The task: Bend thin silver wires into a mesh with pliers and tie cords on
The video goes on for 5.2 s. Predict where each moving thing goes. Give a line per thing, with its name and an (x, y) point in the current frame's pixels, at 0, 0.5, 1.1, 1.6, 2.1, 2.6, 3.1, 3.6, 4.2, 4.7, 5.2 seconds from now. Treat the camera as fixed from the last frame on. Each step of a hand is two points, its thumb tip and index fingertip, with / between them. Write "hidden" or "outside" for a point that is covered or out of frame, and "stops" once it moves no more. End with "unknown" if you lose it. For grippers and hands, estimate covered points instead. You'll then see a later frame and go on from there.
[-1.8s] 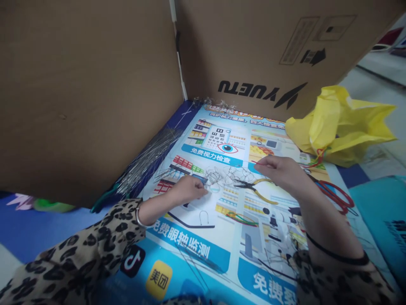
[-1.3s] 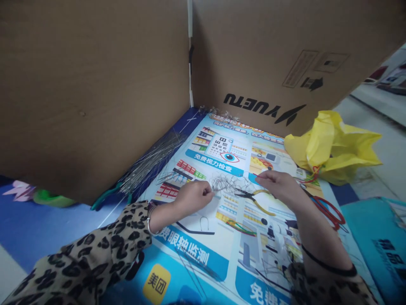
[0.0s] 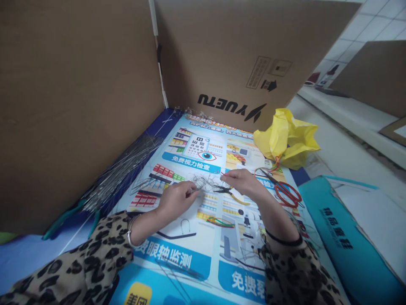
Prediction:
left hand: (196, 192)/(195, 191) (195, 193)/(195, 191) (194, 194)/(194, 192) (194, 195)/(194, 192) (194, 192)/(194, 194) (193, 188)/(193, 192) (187, 193)/(192, 190) (179, 189)/(183, 189) (185, 196)/(182, 199) (184, 194)/(182, 198) (182, 191)/(183, 195)
right hand: (223, 177)/(223, 184) (225, 177)/(226, 182) (228, 174)/(230, 178) (220, 174)/(221, 175) (219, 174)/(220, 177) stops

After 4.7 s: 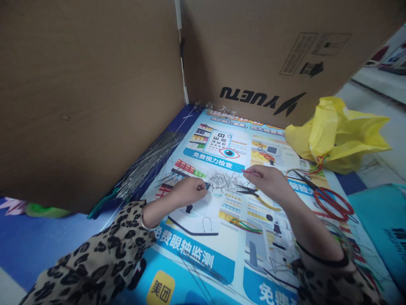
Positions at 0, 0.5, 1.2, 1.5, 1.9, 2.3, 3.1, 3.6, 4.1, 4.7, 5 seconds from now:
silver wire mesh: (225, 181) (225, 181) (226, 183) (226, 179) (232, 164) (238, 159) (241, 165) (242, 168) (242, 169) stops
left hand: (205, 191)/(203, 195) (204, 188)/(204, 192) (208, 181)/(209, 183) (207, 174)/(206, 179) (215, 154)/(213, 156) (225, 151)/(225, 148) (236, 171)/(240, 166) (239, 173)/(240, 169) (239, 178)/(240, 175) (237, 178)/(237, 175) (236, 180)/(236, 175)
right hand: (245, 174)/(246, 178) (245, 174)/(246, 178) (245, 173)/(247, 178) (246, 172)/(247, 177) (250, 167)/(251, 170) (256, 162)/(256, 164) (246, 172)/(241, 169) (247, 177)/(240, 169) (244, 185)/(240, 173) stops

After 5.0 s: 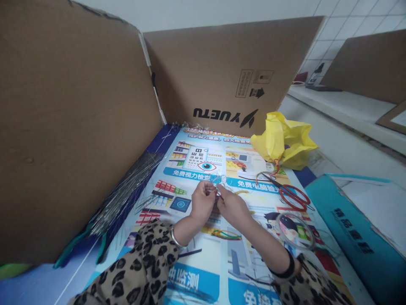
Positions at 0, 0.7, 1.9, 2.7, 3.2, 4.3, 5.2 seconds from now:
left hand: (213, 192)/(213, 187) (216, 195)/(220, 188) (217, 192)/(218, 195) stops
right hand: (221, 197)/(217, 185) (223, 194)/(218, 186) (223, 193)/(222, 191) (222, 198)/(218, 190) (222, 195)/(220, 189) (222, 193)/(222, 193) (223, 194)/(221, 189)

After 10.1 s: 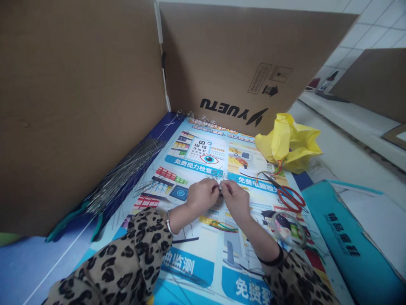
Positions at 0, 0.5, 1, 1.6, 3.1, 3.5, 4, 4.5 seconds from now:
left hand: (216, 187)/(217, 190) (220, 185)/(218, 190) (222, 183)/(221, 184) (219, 184)/(223, 184) (219, 184)/(217, 184) (217, 184)/(217, 184) stops
right hand: (223, 185)/(221, 186) (224, 186)/(221, 185) (225, 185)/(222, 185) (226, 185)/(224, 185) (224, 186)/(221, 188) (223, 188)/(220, 188) (227, 186)/(222, 180) (225, 180)/(218, 175)

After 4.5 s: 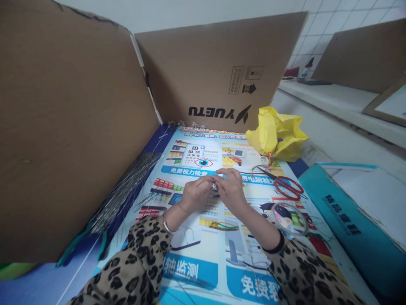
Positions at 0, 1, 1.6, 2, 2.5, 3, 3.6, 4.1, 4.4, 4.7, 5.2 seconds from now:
left hand: (209, 185)/(213, 188) (201, 183)/(205, 185) (211, 191)/(211, 193) (208, 188)/(212, 189) (211, 184)/(206, 184) (208, 186)/(212, 186) (206, 187)/(211, 189) (207, 189)/(212, 192) (207, 186)/(206, 188) stops
right hand: (217, 180)/(210, 177) (221, 185)/(217, 185) (221, 185)/(218, 185) (221, 183)/(218, 186) (218, 186)/(214, 186) (217, 186)/(214, 187) (216, 188)/(212, 188) (215, 187)/(211, 186) (215, 189)/(211, 189) (214, 190)/(210, 191) (216, 185)/(213, 184)

